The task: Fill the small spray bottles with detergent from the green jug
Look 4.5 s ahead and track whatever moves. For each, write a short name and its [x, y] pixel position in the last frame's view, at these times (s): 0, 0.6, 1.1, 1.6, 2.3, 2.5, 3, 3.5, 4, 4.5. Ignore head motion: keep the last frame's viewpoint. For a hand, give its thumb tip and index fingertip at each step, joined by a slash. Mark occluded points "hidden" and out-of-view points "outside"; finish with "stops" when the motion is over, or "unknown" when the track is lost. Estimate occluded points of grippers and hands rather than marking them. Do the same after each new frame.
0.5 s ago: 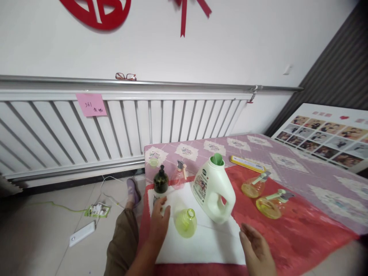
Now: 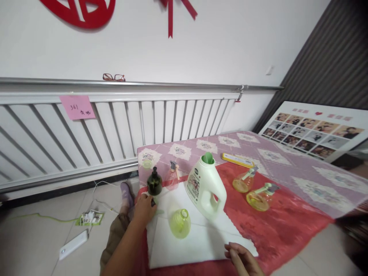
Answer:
grey spray head with green trigger: [152, 202] [153, 210] [174, 239] [186, 267] [231, 205] [216, 203] [192, 211] [188, 214] [190, 214] [189, 217]
left hand: [154, 205]/[154, 199] [155, 208]/[153, 203] [174, 223]/[175, 214] [192, 247]/[185, 224] [172, 231]/[167, 209] [180, 235]/[172, 209] [184, 229]/[181, 208] stops

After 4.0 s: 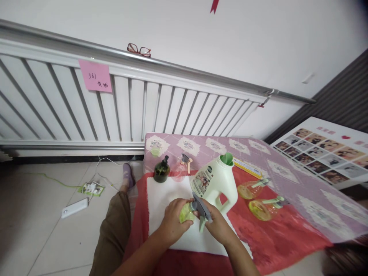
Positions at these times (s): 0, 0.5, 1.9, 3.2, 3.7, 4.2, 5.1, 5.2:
yellow-green spray bottle: [186, 212] [186, 213] hidden [191, 217] [188, 215] [185, 213] [197, 218] [197, 219]
grey spray head with green trigger: [201, 209] [200, 212] [191, 212] [190, 204] [193, 205] [195, 203] [194, 208] [194, 207]
right hand: [194, 211]/[188, 199] [192, 213]/[188, 202] [189, 218]/[197, 215] [192, 213]/[190, 202] [191, 212]/[189, 200] [187, 209]/[192, 207] [189, 215]/[191, 208] [190, 216]/[190, 206]

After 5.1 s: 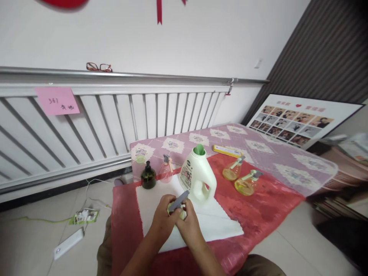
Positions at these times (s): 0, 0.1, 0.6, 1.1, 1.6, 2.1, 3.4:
left hand: [177, 209]/[177, 200] [176, 209]/[177, 199] [174, 203]/[176, 197] [173, 211]/[174, 201] [174, 215]/[173, 201] [173, 218]/[173, 200] [173, 217]/[167, 196]
right hand: [176, 210]/[177, 203] [176, 212]/[175, 202] [177, 209]/[175, 201] [173, 208]/[176, 199] [170, 205]/[173, 201] [197, 211]/[201, 198] [174, 212]/[171, 204]

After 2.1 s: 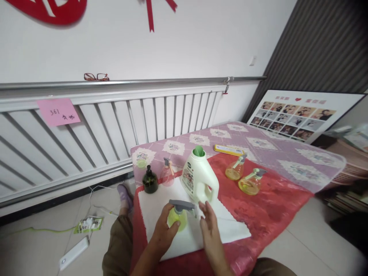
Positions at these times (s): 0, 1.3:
right hand: [200, 214]/[204, 200] [177, 216]/[173, 208]

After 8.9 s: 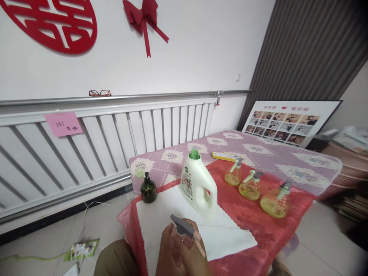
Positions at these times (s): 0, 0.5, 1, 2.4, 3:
grey spray head with pink trigger: [186, 229] [186, 225] [185, 221] [154, 210] [153, 216]
right hand: [176, 232]/[178, 223] [177, 232]/[178, 223] [178, 230]/[177, 220] [158, 211]/[157, 208] [211, 194]/[211, 190]

